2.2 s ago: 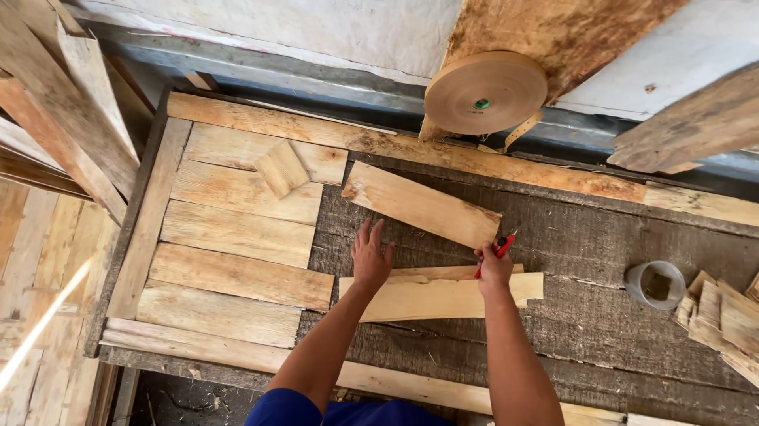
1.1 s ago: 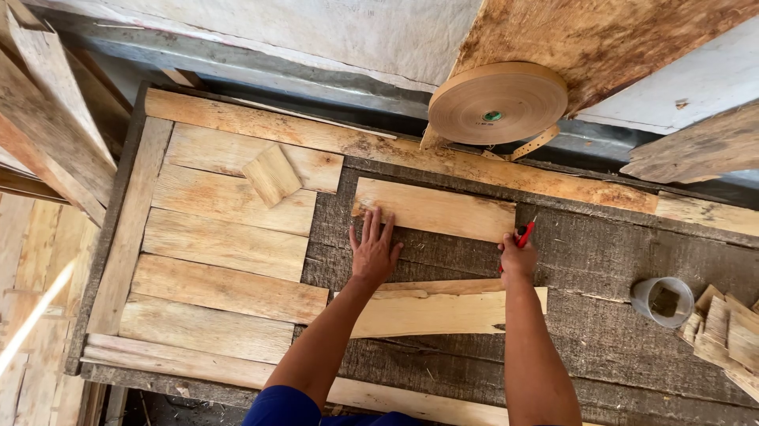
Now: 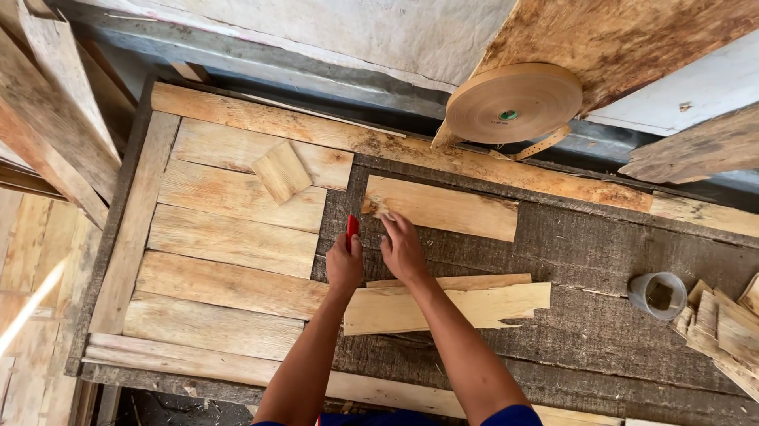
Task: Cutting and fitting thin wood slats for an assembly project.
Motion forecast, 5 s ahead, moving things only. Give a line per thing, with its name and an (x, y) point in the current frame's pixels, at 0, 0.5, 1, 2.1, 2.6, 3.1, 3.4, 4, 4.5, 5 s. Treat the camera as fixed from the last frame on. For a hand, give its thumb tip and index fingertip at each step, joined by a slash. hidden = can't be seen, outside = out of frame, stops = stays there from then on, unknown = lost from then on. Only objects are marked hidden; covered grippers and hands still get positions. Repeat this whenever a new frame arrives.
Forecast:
red utility knife: (352, 228) (355, 226) (356, 227) (353, 240) (403, 229) (513, 238) (519, 232) (521, 224) (520, 218) (516, 215)
wood slat with dark knot: (440, 208) (440, 208) (440, 208) (440, 208) (440, 208) (445, 207) (441, 206) (434, 194) (431, 188) (430, 187)
left hand: (354, 235)/(353, 241) (357, 237)/(352, 243) (359, 237)/(352, 245) (354, 252)/(348, 260) (398, 249)/(399, 246) (417, 245)/(412, 218) (416, 244)/(408, 214) (412, 228)/(401, 197) (413, 223)/(400, 190) (413, 223)/(399, 189)
right hand: (382, 239)/(382, 217) (377, 243)/(381, 212) (374, 249)/(382, 213) (370, 249)/(382, 213) (395, 240)/(394, 236) (501, 229)/(505, 228) (509, 227)/(521, 227) (506, 218)/(511, 216) (505, 215)/(510, 211) (504, 213)/(507, 209)

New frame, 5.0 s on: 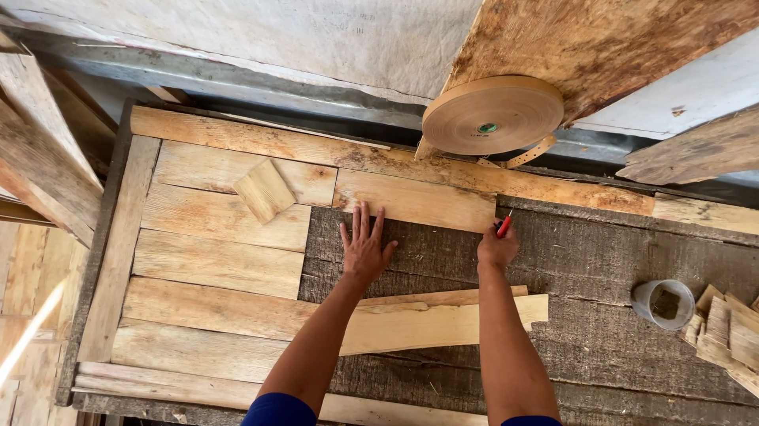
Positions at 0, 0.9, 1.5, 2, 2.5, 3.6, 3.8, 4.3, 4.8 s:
red utility knife: (504, 226) (509, 230) (507, 229) (506, 229) (509, 231) (487, 302) (484, 321) (485, 339) (503, 331)
pale wood slat with jagged edge: (440, 325) (440, 325) (440, 325) (440, 325) (440, 325) (437, 330) (440, 331) (444, 360) (452, 392)
left hand: (396, 240)/(381, 206) (398, 241)/(382, 207) (399, 242)/(382, 207) (399, 243)/(382, 207) (398, 242)/(380, 207) (395, 356)/(392, 300) (390, 352)/(392, 304) (394, 376)/(402, 331) (393, 359)/(384, 328)
right hand: (492, 225)/(495, 220) (493, 227)/(497, 220) (493, 228)/(496, 222) (491, 229)/(494, 221) (494, 228)/(499, 220) (477, 303)/(480, 291) (477, 325)/(481, 311) (480, 342)/(486, 329) (492, 331)/(500, 319)

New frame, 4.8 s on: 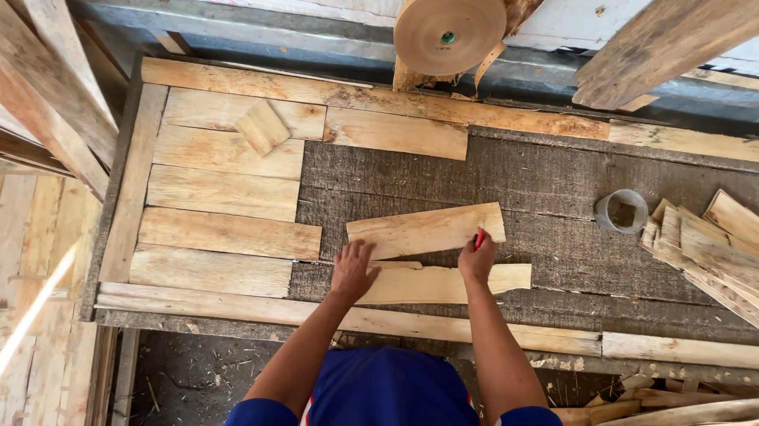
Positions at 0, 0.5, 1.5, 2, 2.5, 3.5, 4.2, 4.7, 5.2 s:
red utility knife: (479, 240) (508, 241) (451, 240) (460, 236) (449, 239) (443, 238) (444, 238) (444, 235) (453, 249)
tan rectangular wood slat: (425, 231) (426, 233) (445, 187) (448, 187) (420, 204) (411, 211) (413, 211) (406, 206) (372, 194)
left hand: (381, 269)/(372, 243) (371, 248)/(368, 220) (398, 230)/(395, 233) (402, 230)/(407, 232) (403, 238)/(402, 239) (402, 231)/(401, 236) (400, 232)/(401, 238) (400, 241)/(401, 240) (376, 216)/(380, 218)
right hand: (469, 240)/(476, 230) (497, 239)/(500, 237) (441, 228)/(442, 225) (447, 223)/(450, 224) (436, 235)/(438, 238) (427, 237)/(432, 240) (424, 239)/(423, 234) (427, 236)/(429, 234) (447, 231)/(445, 239)

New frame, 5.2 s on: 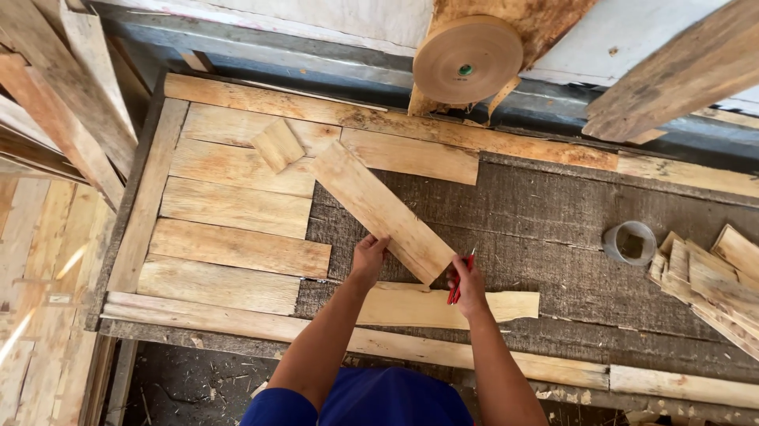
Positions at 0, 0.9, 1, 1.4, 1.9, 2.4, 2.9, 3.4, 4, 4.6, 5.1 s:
red utility knife: (463, 272) (482, 224) (482, 220) (479, 214) (476, 209) stops
tan rectangular wood slat: (383, 213) (396, 197) (396, 194) (393, 195) (391, 193) (390, 191) stops
left hand: (387, 236)/(391, 238) (377, 226)/(367, 211) (376, 226)/(365, 200) stops
right hand: (458, 254)/(455, 262) (467, 219)/(469, 218) (466, 216)/(469, 214) (464, 213)/(467, 210) (462, 208)/(466, 204) stops

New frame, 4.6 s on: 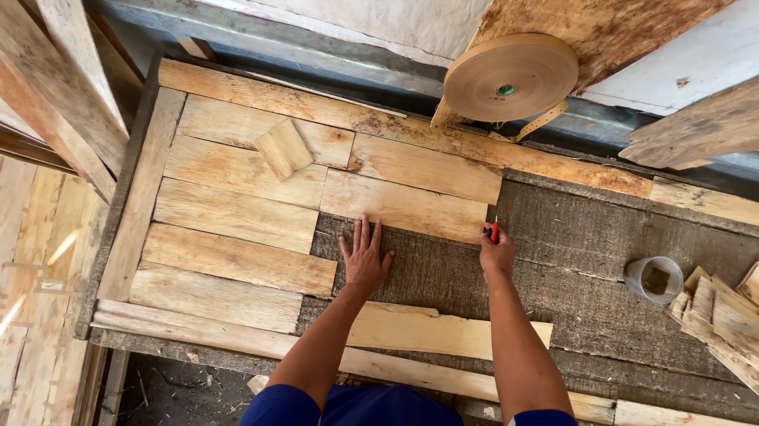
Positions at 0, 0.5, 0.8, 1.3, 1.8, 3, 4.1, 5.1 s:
red utility knife: (495, 233) (494, 232) (499, 235) (477, 293) (444, 320) (428, 332) (448, 290) (452, 292)
pale wood slat with jagged edge: (446, 334) (446, 334) (446, 334) (446, 334) (444, 340) (454, 325) (446, 311) (453, 304)
left hand: (392, 251)/(377, 218) (392, 251)/(377, 218) (391, 252)/(377, 219) (383, 301)/(382, 283) (387, 322)/(383, 310) (364, 294)/(360, 275) (370, 294)/(356, 292) (396, 295)/(391, 273)
right hand: (483, 233)/(486, 225) (482, 233)/(486, 225) (486, 234)/(489, 226) (469, 291)/(466, 283) (430, 325)/(440, 311) (417, 353)/(427, 320) (443, 298)/(449, 288) (449, 298)/(460, 284)

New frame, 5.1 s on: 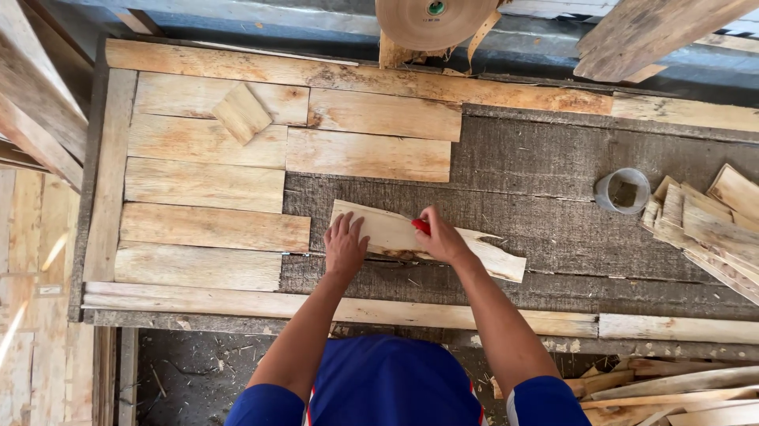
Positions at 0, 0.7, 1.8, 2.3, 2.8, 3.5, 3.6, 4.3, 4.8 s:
red utility knife: (420, 226) (425, 235) (460, 235) (474, 234) (486, 238) (512, 244) (502, 238) (456, 219) (472, 220)
thin wood sliver: hidden hidden hidden hidden hidden hidden hidden (428, 210) (495, 190)
left hand: (368, 237)/(360, 217) (373, 243)/(363, 210) (416, 261)/(415, 218) (416, 262)/(416, 218) (416, 262)/(416, 218) (415, 263)/(415, 219) (416, 262)/(415, 219) (412, 264)/(407, 223) (385, 258)/(381, 219)
right hand: (417, 232)/(427, 217) (423, 242)/(430, 235) (458, 239)/(461, 236) (473, 240)/(474, 237) (484, 245)/(486, 241) (510, 251)/(512, 250) (498, 246)/(504, 241) (456, 225)/(459, 219) (468, 222)/(477, 208)

